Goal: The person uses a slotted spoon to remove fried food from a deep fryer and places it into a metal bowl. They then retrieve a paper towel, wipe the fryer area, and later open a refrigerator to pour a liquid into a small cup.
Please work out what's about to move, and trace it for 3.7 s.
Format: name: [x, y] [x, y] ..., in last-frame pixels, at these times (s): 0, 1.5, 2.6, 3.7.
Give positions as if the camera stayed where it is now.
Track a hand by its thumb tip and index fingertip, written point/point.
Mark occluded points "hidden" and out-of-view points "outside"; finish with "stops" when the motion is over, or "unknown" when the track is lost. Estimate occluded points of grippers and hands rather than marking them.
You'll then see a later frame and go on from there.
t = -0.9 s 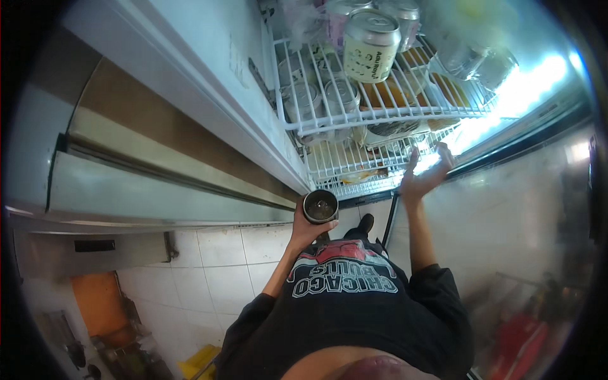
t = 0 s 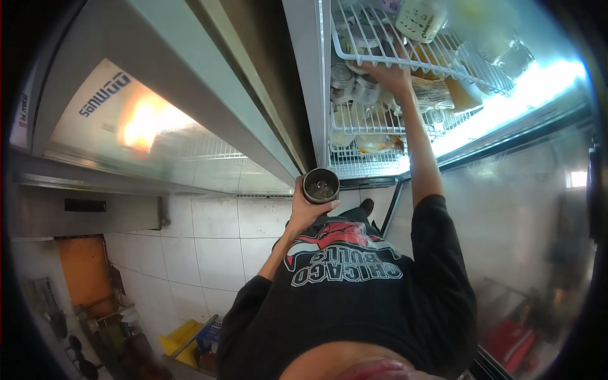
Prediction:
small metal cup: [320, 186] [365, 184] [398, 173] [397, 194]
white plastic pitcher of amber liquid: [463, 90] [476, 116] [448, 235] [450, 250]
left hand: [337, 203]/[316, 176] [374, 207]/[365, 171] [401, 203]/[400, 158] [396, 220]/[396, 172]
right hand: [356, 64]/[380, 35] [500, 135]/[488, 149] [480, 276]/[467, 289] [476, 289]/[471, 302]

